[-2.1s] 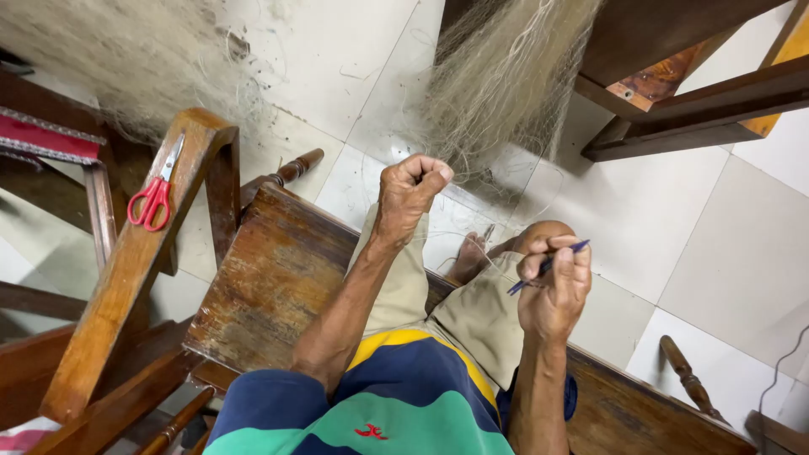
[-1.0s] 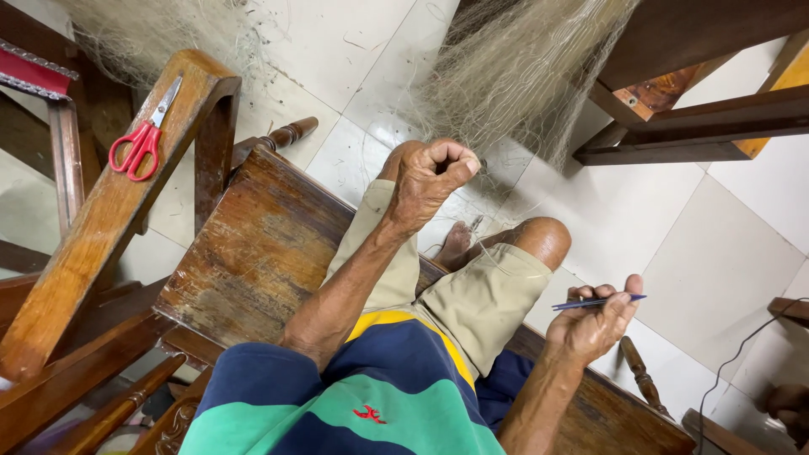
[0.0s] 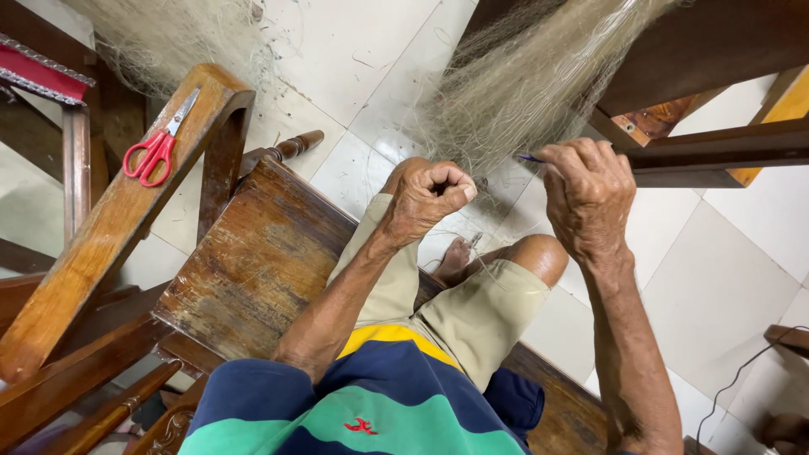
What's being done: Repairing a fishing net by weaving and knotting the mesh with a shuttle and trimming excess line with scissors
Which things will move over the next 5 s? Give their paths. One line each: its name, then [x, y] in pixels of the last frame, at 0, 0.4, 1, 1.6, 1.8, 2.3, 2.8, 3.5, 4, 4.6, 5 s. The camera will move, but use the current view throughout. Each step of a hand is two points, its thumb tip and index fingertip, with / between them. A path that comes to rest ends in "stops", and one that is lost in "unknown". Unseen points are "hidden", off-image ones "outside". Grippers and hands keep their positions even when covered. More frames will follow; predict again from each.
blue netting shuttle: [536, 159] [519, 159] [512, 187] [498, 189] [499, 191] [504, 199] [511, 196] [532, 210] [558, 278] [446, 308] [425, 340]
left hand: [473, 192]/[471, 194] [477, 196]/[473, 199] [472, 189]/[472, 190] [476, 188]/[476, 188] [475, 185]/[474, 185] [483, 173]/[482, 175] [495, 184]/[493, 185] [499, 194]/[497, 196] [492, 202]/[490, 204] [484, 206]/[483, 208] [480, 198]/[479, 201]
right hand: [547, 160]/[540, 155] [530, 151]/[528, 158] [523, 170]/[521, 179] [511, 175]/[506, 183] [510, 179]/[505, 186] [515, 188]/[513, 195] [515, 196]/[518, 191] [518, 205]/[517, 196] [581, 301]/[586, 284] [461, 293]/[451, 288] [424, 318]/[413, 322]

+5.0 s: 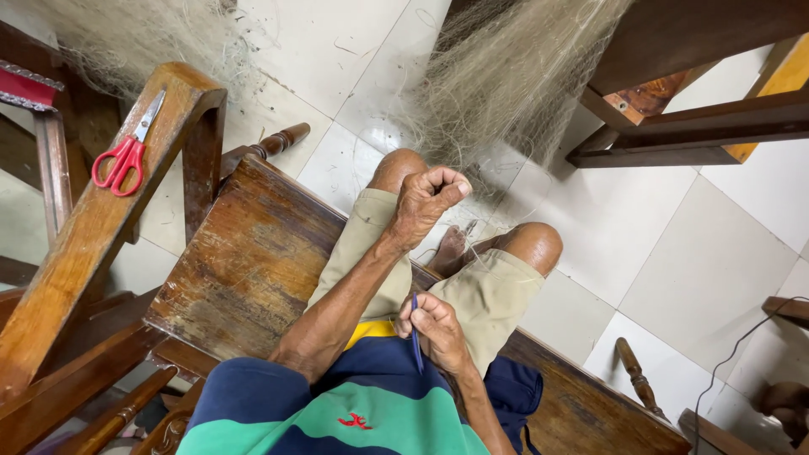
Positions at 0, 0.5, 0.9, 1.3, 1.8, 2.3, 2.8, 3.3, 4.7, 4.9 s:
blue netting shuttle: [416, 335] [418, 359] [407, 337] [390, 333] [414, 319] [510, 204] [497, 180] [490, 182] [590, 238] [557, 227]
translucent nylon fishing net: [512, 82] [515, 76] [516, 78] [517, 76] [515, 72] [512, 68] [512, 64] [511, 65] [507, 70] [505, 73]
left hand: [466, 186]/[465, 189] [463, 172]/[461, 175] [465, 169]/[463, 172] [467, 164]/[467, 172] [467, 163]/[468, 173] [468, 169]/[471, 175] [467, 172]/[470, 177] [470, 172]/[471, 176] stops
right hand: [414, 313]/[404, 316] [412, 341]/[403, 351] [394, 318]/[383, 324] [377, 314]/[368, 320] [413, 298]/[402, 295] [516, 209]/[513, 198] [497, 187]/[504, 181] [488, 189]/[502, 177] [622, 231]/[619, 230] [531, 220]/[545, 195]

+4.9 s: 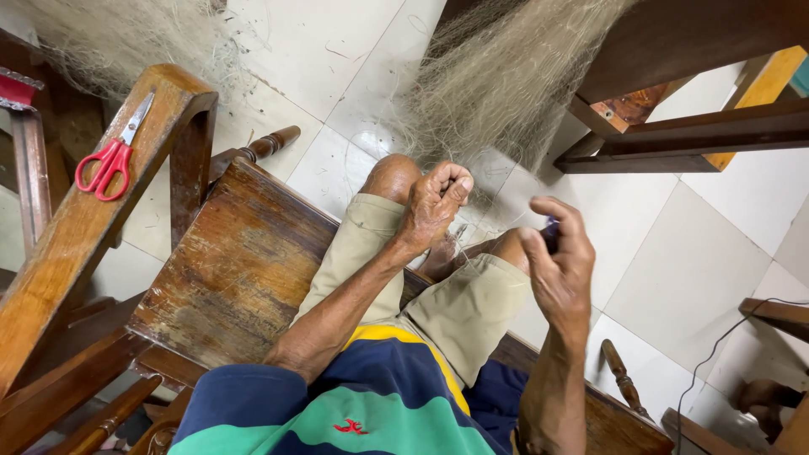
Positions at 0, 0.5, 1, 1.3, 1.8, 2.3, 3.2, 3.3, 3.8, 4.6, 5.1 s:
blue netting shuttle: [550, 234] [536, 235] [567, 267] [579, 296] [577, 328] [525, 339] [497, 344] [493, 344] [509, 346] [511, 344] [534, 343]
left hand: [468, 178]/[471, 182] [470, 168]/[469, 172] [462, 169]/[462, 172] [464, 172]/[464, 176] [468, 177]/[467, 179] [477, 186]/[477, 186] [483, 193]/[482, 195] [485, 194]/[483, 195] [481, 191]/[479, 191] [484, 196]/[480, 199] [480, 193]/[477, 198]
right hand: [525, 227]/[539, 202] [515, 221]/[512, 225] [544, 247]/[539, 249] [557, 275]/[555, 275] [557, 307]/[554, 306] [507, 323]/[503, 321] [478, 331]/[475, 335] [475, 333]/[472, 336] [492, 332]/[489, 333] [501, 327]/[496, 329] [524, 323]/[520, 329]

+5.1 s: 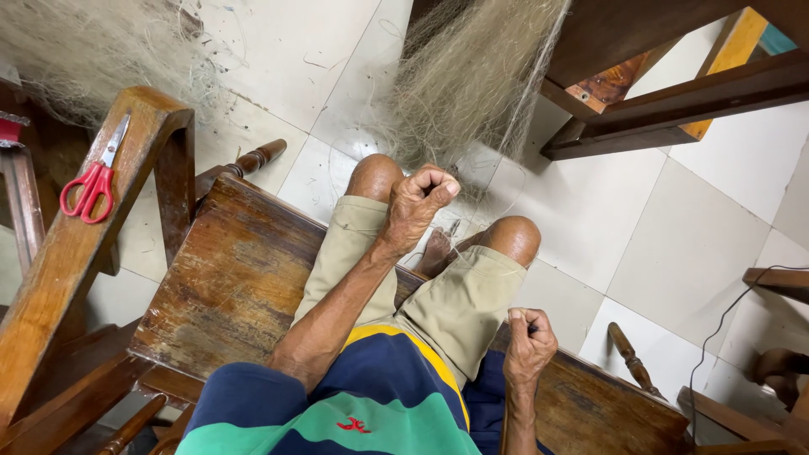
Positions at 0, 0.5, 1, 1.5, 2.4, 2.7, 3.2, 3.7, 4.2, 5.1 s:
blue netting shuttle: [528, 330] [529, 341] [523, 341] [509, 336] [493, 314] [488, 313] [491, 323] [500, 329] [437, 234] [531, 196]
translucent nylon fishing net: [474, 82] [475, 83] [476, 80] [476, 80] [476, 80] [476, 80] [476, 80] [478, 82] [482, 87] [505, 67]
left hand: [455, 185]/[453, 190] [472, 178]/[474, 178] [426, 201]/[414, 156] [499, 341]/[510, 284] [495, 319]/[495, 315] [488, 317]/[488, 314] [493, 324]/[491, 321] [501, 331]/[500, 327] [438, 241]/[443, 240] [521, 185]/[530, 182]
right hand: [517, 311]/[513, 318] [516, 322]/[513, 320] [510, 324]/[506, 322] [521, 342]/[513, 309] [522, 337]/[517, 295] [534, 315]/[519, 288] [510, 201]/[500, 189] [512, 198]/[509, 196] [542, 214]/[538, 212] [543, 216]/[538, 215]

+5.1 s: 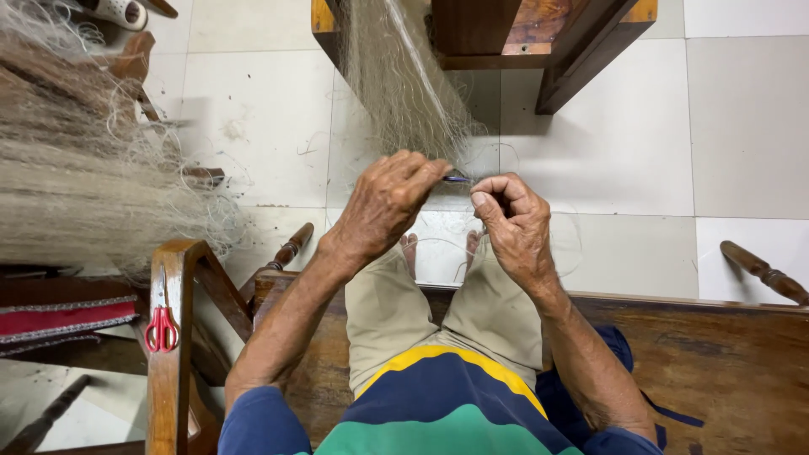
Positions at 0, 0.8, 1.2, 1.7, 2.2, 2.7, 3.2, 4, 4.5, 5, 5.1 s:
blue netting shuttle: [453, 179] [461, 186] [459, 188] [466, 191] [471, 186] [479, 185] [498, 179] [598, 130] [662, 148] [520, 183] [522, 187]
translucent nylon fishing net: [404, 82] [408, 74] [409, 71] [407, 75] [406, 75] [398, 86] [402, 95] [406, 106] [404, 107] [398, 110] [399, 113]
left hand: [437, 175]/[446, 168] [447, 177]/[456, 176] [447, 179]/[454, 178] [457, 186]/[464, 183] [451, 188]/[462, 164] [388, 205]/[362, 178] [444, 211]/[447, 204] [434, 225]/[422, 195] [421, 213]/[409, 191] [397, 207]/[398, 203] [388, 204]/[391, 204]
right hand: [474, 190]/[474, 191] [482, 192]/[480, 194] [479, 195]/[477, 196] [473, 197]/[473, 198] [476, 197]/[483, 181] [509, 179]/[508, 179] [529, 164]/[527, 169] [658, 133]/[657, 126] [699, 94]/[709, 75] [500, 213]/[494, 176] [502, 202]/[512, 195]

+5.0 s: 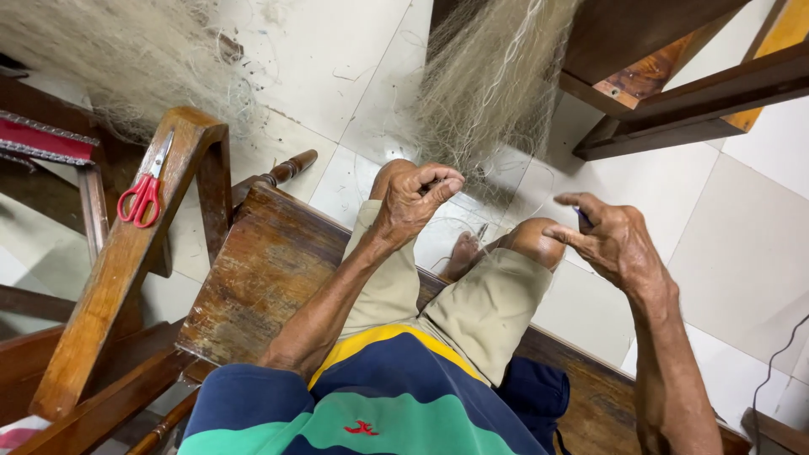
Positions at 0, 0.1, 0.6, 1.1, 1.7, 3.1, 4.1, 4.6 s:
blue netting shuttle: [583, 217] [579, 222] [603, 252] [585, 205] [544, 186] [571, 226] [572, 239] [551, 251]
translucent nylon fishing net: [490, 86] [491, 90] [490, 93] [486, 100] [483, 100] [481, 98] [484, 102] [490, 74]
left hand: [459, 184]/[460, 181] [456, 179]/[456, 179] [450, 174]/[450, 177] [454, 178]/[451, 182] [458, 187]/[457, 181] [441, 176]/[443, 174] [442, 176]/[441, 184] [443, 174]/[443, 183]
right hand: [550, 236]/[559, 199] [554, 226]/[563, 224] [603, 196]/[582, 209] [551, 201]/[561, 177] [506, 175]/[511, 175] [604, 179]/[589, 188] [600, 199]/[597, 211] [582, 206]/[574, 217]

